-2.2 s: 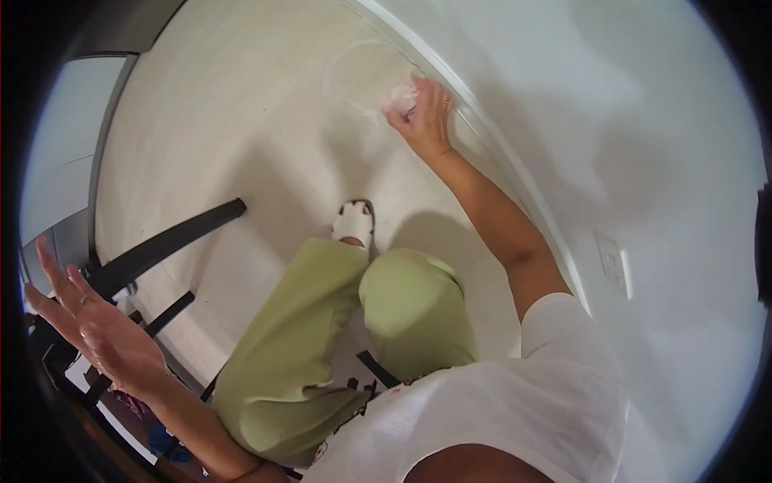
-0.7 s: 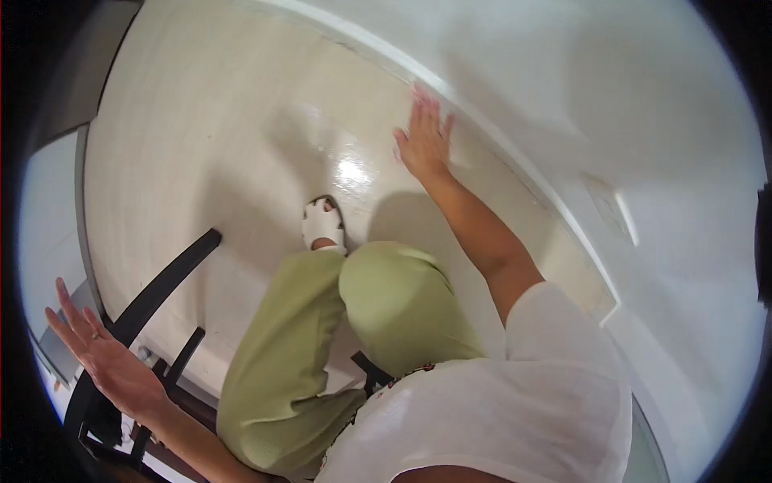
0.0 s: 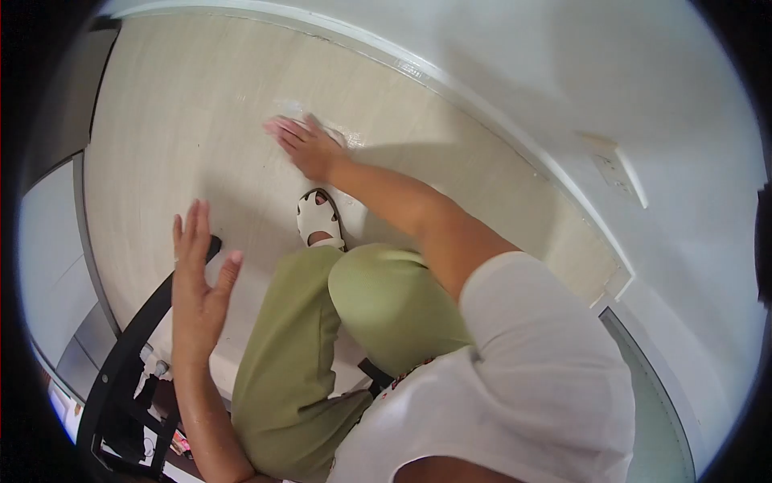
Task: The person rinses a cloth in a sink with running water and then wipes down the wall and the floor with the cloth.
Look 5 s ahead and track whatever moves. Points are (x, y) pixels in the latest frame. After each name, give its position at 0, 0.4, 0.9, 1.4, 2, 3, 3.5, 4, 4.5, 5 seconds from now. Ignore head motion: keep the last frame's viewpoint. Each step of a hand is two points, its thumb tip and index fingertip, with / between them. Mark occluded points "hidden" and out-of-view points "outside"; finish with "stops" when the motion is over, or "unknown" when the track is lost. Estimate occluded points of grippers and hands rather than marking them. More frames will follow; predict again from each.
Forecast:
pink cloth: (316, 133) (459, 158) (561, 239) (575, 273) (541, 182) (294, 51) (132, 99) hidden hidden hidden
left hand: (234, 255)/(205, 204) (298, 228)/(283, 171) (456, 207)/(467, 132) (486, 214)/(470, 126) (229, 275)/(162, 167) (157, 306)/(115, 240) (223, 188)/(188, 169) unknown
right hand: (296, 151)/(284, 127) (447, 145)/(467, 118) (555, 223)/(574, 209) (591, 265)/(597, 265) (562, 183)/(577, 182) (286, 27)/(279, 8) (110, 69)/(116, 88) unknown

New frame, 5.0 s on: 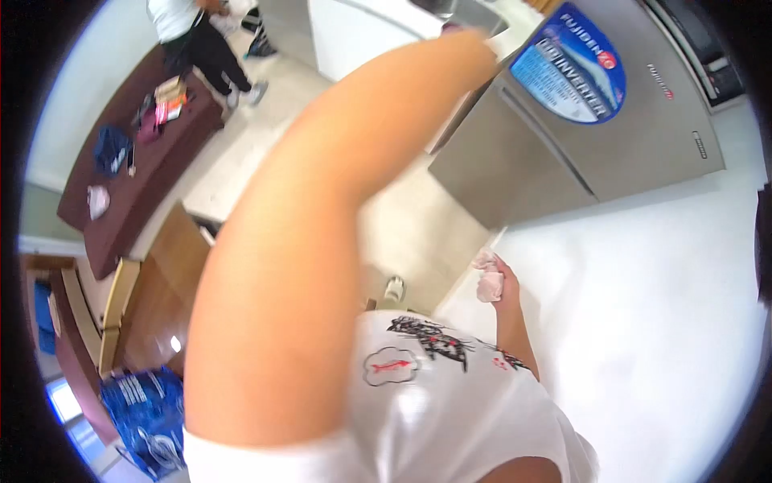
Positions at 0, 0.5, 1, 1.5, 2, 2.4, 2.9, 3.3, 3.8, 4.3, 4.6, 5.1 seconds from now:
pink cloth: (487, 277) (435, 29) outside (455, 2) (461, 12) (474, 12) (491, 12) (470, 5) (468, 5) (477, 3) (474, 5) outside
left hand: (465, 100)/(470, 83) (430, 14)/(435, 21) outside outside (472, 10)/(473, 13) (477, 9)/(478, 10) outside outside (480, 1)/(486, 2) outside/(481, 1) outside/(482, 2) outside
right hand: (501, 257)/(492, 248) (449, 12)/(440, 8) outside outside outside/(484, 1) outside outside outside outside outside (485, 3)/(492, 6) outside/(481, 1)

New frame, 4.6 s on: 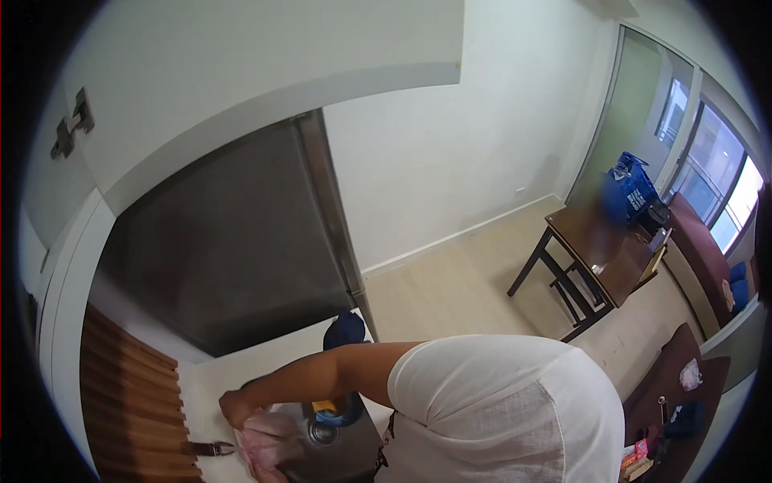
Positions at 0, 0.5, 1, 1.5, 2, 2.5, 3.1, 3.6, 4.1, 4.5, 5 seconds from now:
pink cloth: (268, 438) (266, 450) (277, 447) (289, 453) (284, 440) (286, 455) (285, 440) (293, 444) (281, 446) (288, 460) (288, 444)
left hand: (247, 442)/(250, 437) (240, 437)/(247, 432) (248, 449)/(254, 439) (276, 457)/(275, 447) (264, 450)/(265, 440) (265, 471)/(266, 452) (269, 449)/(271, 438) (278, 447)/(280, 440) (259, 459)/(250, 447) (283, 448)/(287, 440) (280, 449)/(281, 450)
right hand: (251, 427)/(241, 419) (238, 448)/(247, 441) (247, 423)/(263, 426) (260, 443)/(268, 450) (262, 420)/(272, 420) (268, 441)/(270, 449) (260, 428)/(269, 431) (267, 434)/(273, 434) (272, 431)/(275, 449) (274, 464)/(278, 462) (267, 446)/(270, 439)

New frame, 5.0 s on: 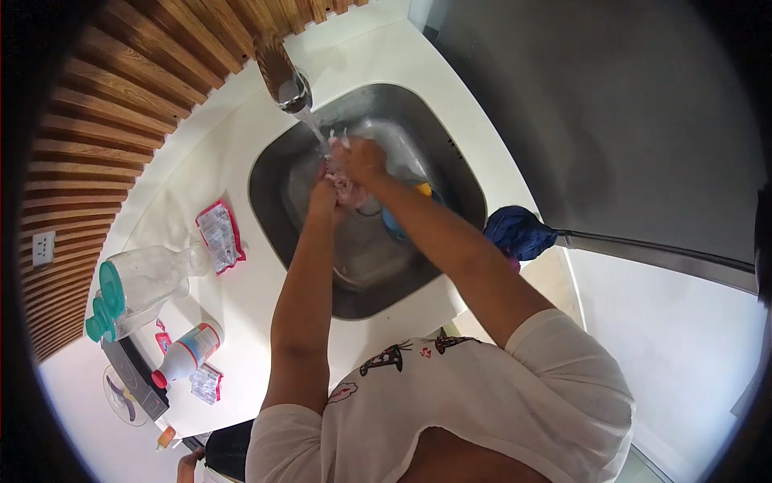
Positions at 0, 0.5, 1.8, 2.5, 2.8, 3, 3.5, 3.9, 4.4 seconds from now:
pink cloth: (344, 173) (347, 164) (323, 161) (329, 148) (345, 169) (339, 169) (336, 146) (349, 176) (309, 182)
left hand: (331, 165)/(327, 160) (339, 160)/(329, 130) (305, 145)/(314, 129) (331, 140)/(348, 142) (329, 149)/(345, 149) (313, 152)/(333, 148) (328, 146)/(343, 147) (337, 149)/(355, 150) (307, 167)/(323, 163)
right hand: (331, 147)/(341, 146) (352, 139)/(336, 128) (363, 145)/(338, 152) (323, 153)/(330, 150) (338, 143)/(341, 145) (346, 137)/(338, 145) (326, 146)/(331, 145) (356, 134)/(353, 137) (309, 177)/(317, 166)

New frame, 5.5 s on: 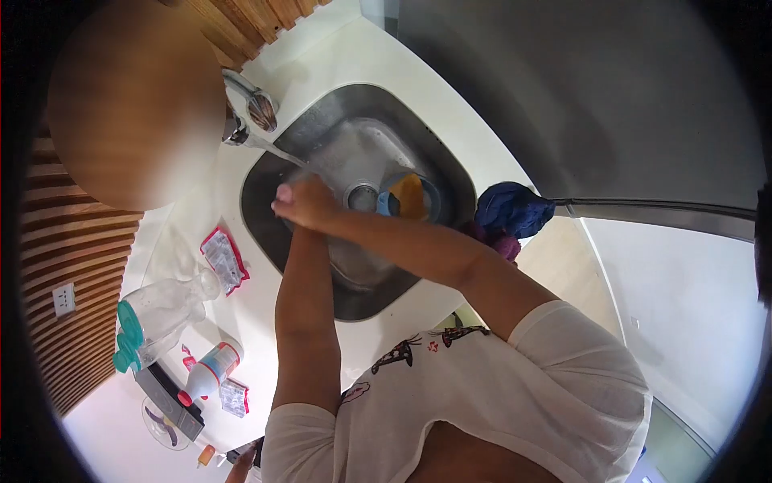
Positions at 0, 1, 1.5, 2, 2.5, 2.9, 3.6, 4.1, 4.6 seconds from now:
pink cloth: (285, 194) (308, 166) (307, 192) (314, 229) (319, 221) (338, 283) (591, 331) (646, 370) (660, 353)
left hand: (306, 169)/(316, 166) (289, 161)/(307, 140) (297, 155)/(315, 141) (307, 184)/(305, 159) (305, 186)/(298, 170) (256, 111)/(264, 111) (568, 320)/(568, 277) (637, 333)/(641, 316) (672, 346)/(681, 340)
right hand: (281, 192)/(295, 189) (307, 167)/(315, 161) (322, 219)/(330, 209) (314, 226)/(323, 219) (317, 244)/(324, 226) (338, 297)/(333, 288) (613, 359)/(616, 346) (664, 392)/(660, 392) (667, 358)/(668, 347)

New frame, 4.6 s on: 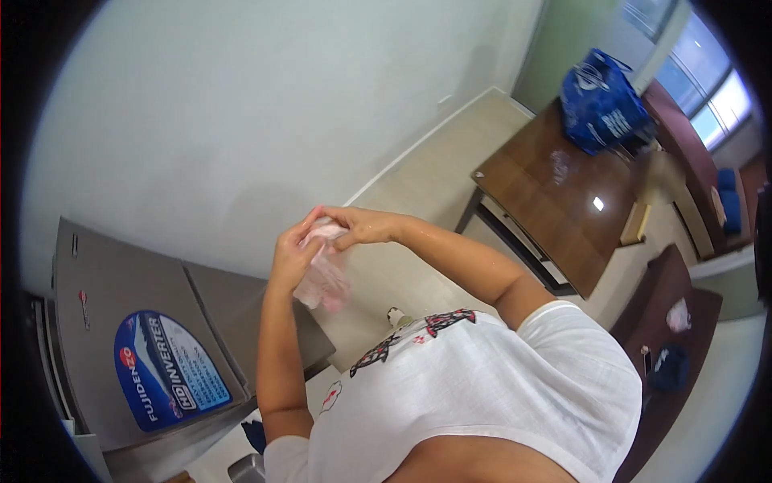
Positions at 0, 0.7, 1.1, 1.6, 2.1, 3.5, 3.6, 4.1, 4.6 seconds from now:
pink cloth: (323, 268) (347, 155) (357, 79) (253, 137) (238, 196) (346, 150) (330, 158) (258, 250) (299, 230)
left hand: (313, 234)/(308, 204) (337, 141)/(316, 118) (335, 147)/(321, 139) (312, 235)/(302, 234) (318, 236)/(312, 233) (313, 240)/(307, 241) (317, 242)/(311, 242) (321, 237)/(317, 236) (314, 250)/(316, 256)
right hand: (331, 241)/(326, 229) (332, 145)/(319, 142) (354, 54)/(341, 63) (255, 130)/(248, 130) (252, 175)/(248, 168) (326, 172)/(321, 164) (317, 182)/(312, 176) (280, 259)/(276, 260) (295, 237)/(297, 239)

